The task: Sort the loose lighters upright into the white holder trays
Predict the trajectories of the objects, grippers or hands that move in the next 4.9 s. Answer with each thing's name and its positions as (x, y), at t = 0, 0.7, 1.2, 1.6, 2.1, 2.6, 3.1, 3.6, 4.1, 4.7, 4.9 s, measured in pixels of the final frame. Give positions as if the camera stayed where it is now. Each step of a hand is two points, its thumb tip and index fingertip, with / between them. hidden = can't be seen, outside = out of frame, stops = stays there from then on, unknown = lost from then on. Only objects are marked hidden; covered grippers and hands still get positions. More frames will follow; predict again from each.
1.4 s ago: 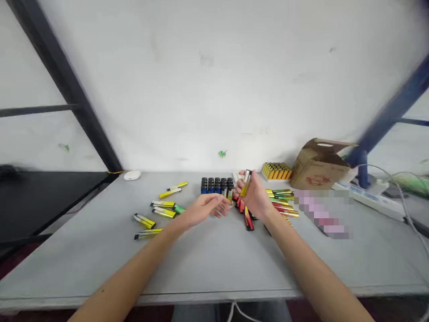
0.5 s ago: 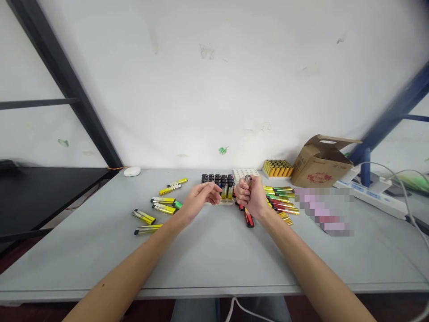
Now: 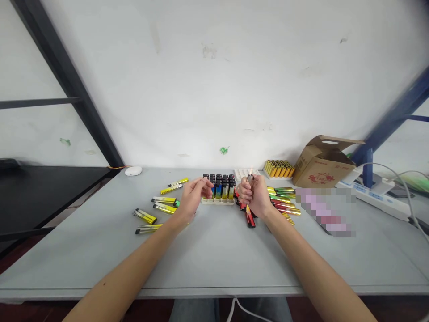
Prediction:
yellow and silver lighter: (249, 185) (236, 189) (210, 188) (207, 193) stops
yellow and silver lighter: (178, 182) (178, 182) (178, 182) (178, 182) (178, 182) (178, 182) (178, 182) (185, 182) (191, 182) (189, 178) (186, 176)
left hand: (208, 179)/(212, 188) (224, 193)/(223, 191) (214, 190)/(212, 191) (208, 196)/(207, 192) (206, 198)/(206, 197) (208, 200)/(201, 195) (173, 170)/(177, 173) (180, 185)/(181, 181) (192, 176)/(191, 171) (194, 175)/(194, 181) (193, 170)/(191, 175)
right hand: (248, 175)/(250, 188) (236, 181)/(232, 182) (242, 175)/(236, 180) (241, 176)/(236, 181) (241, 176)/(236, 182) (238, 177)/(234, 184) (246, 171)/(241, 178) (239, 175)/(240, 180) stops

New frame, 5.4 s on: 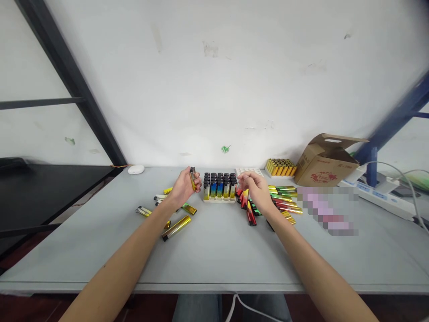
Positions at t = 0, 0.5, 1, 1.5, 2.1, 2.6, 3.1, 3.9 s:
yellow and silver lighter: (193, 179) (192, 179) (195, 181) (194, 180) (216, 201) (231, 180) (215, 193) (213, 192)
left hand: (192, 167)/(195, 178) (192, 170)/(194, 178) (195, 172)/(197, 181) (194, 171)/(197, 181) (208, 180)/(226, 207) (194, 168)/(203, 175) (211, 185)/(207, 175) (210, 182)/(206, 176)
right hand: (243, 176)/(238, 180) (243, 175)/(238, 180) (243, 176)/(237, 180) (242, 176)/(237, 180) (223, 200)/(222, 191) (239, 177)/(240, 173) (219, 196)/(218, 191) (230, 186)/(227, 181)

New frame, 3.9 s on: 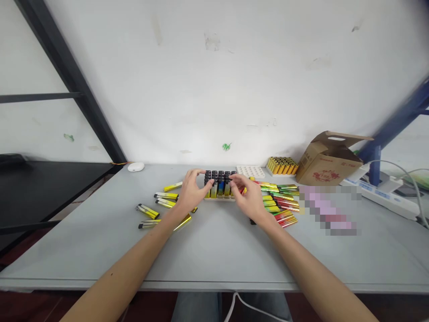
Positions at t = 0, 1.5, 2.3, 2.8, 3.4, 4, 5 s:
yellow and silver lighter: (173, 187) (189, 172) (194, 178) (195, 179) (193, 177) (217, 200) (221, 188)
left hand: (211, 180)/(207, 173) (194, 163)/(197, 170) (194, 171)/(196, 178) (197, 173)/(198, 179) (193, 165)/(198, 178) (213, 181)/(225, 206) (215, 191)/(224, 187)
right hand: (232, 184)/(228, 179) (233, 185)/(234, 168) (233, 184)/(233, 170) (233, 184)/(232, 170) (232, 185)/(230, 172) (223, 196)/(222, 193) (227, 190)/(225, 186)

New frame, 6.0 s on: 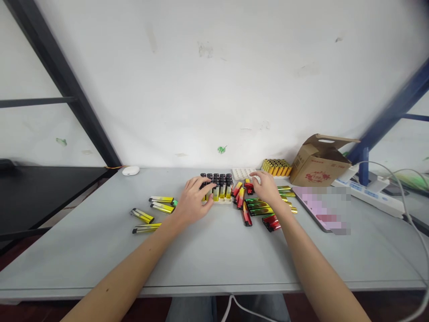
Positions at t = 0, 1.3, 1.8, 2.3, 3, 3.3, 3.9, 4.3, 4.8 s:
yellow and silver lighter: (162, 199) (178, 187) (184, 184) (181, 170) (179, 176) (184, 179) (186, 181) (188, 182) (201, 193)
left hand: (210, 195)/(216, 187) (191, 190)/(178, 190) (180, 189)/(183, 185) (188, 172)/(185, 173) (188, 172)/(188, 171) (182, 168)/(189, 179) (187, 174)/(188, 182) (190, 175)/(189, 185) (194, 171)/(209, 199)
right hand: (253, 178)/(248, 176) (244, 181)/(243, 176) (243, 182)/(242, 177) (237, 180)/(234, 176) (231, 191)/(233, 173) (231, 189)/(233, 172) (230, 188)/(234, 171) (231, 187)/(234, 171) (229, 186)/(226, 176)

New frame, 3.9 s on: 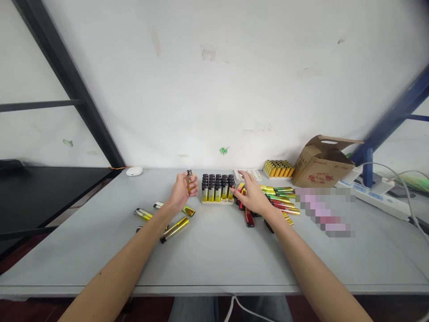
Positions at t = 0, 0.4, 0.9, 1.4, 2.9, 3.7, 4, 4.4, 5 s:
yellow and silver lighter: (189, 182) (191, 182) (204, 194) (215, 204) (225, 193) stops
left hand: (189, 174)/(191, 182) (193, 176)/(192, 185) (197, 171)/(212, 199) (206, 179)/(221, 211) (219, 202)/(226, 189) (207, 188)/(206, 177) (206, 186)/(205, 177) (205, 185)/(203, 175) (203, 183)/(204, 177)
right hand: (233, 189)/(237, 171) (233, 188)/(237, 171) (232, 186)/(229, 177) (219, 200)/(220, 198) (229, 190)/(228, 186) (257, 187)/(253, 182) (253, 184)/(252, 181) (242, 187)/(240, 186) (264, 191)/(258, 184)

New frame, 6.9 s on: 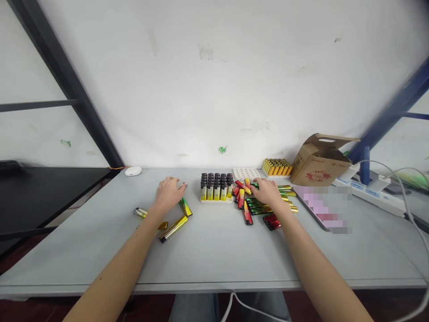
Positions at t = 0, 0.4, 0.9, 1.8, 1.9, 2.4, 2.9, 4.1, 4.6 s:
yellow and silver lighter: (177, 186) (180, 184) (188, 178) (188, 183) (188, 183) (189, 183) (197, 184) (239, 175) (230, 191)
left hand: (184, 183)/(182, 183) (182, 186)/(182, 183) (195, 177)/(198, 174) (189, 176)/(191, 183) (190, 177)/(191, 184) (191, 177)/(192, 185) (203, 189)/(203, 188) (215, 184)/(225, 197) (205, 176)/(215, 186)
right hand: (252, 186)/(254, 183) (251, 186)/(254, 183) (251, 186)/(253, 184) (250, 186)/(253, 185) (250, 186)/(253, 184) (253, 180)/(253, 177) (234, 182)/(229, 180) (242, 171)/(240, 173) (233, 190)/(231, 188)

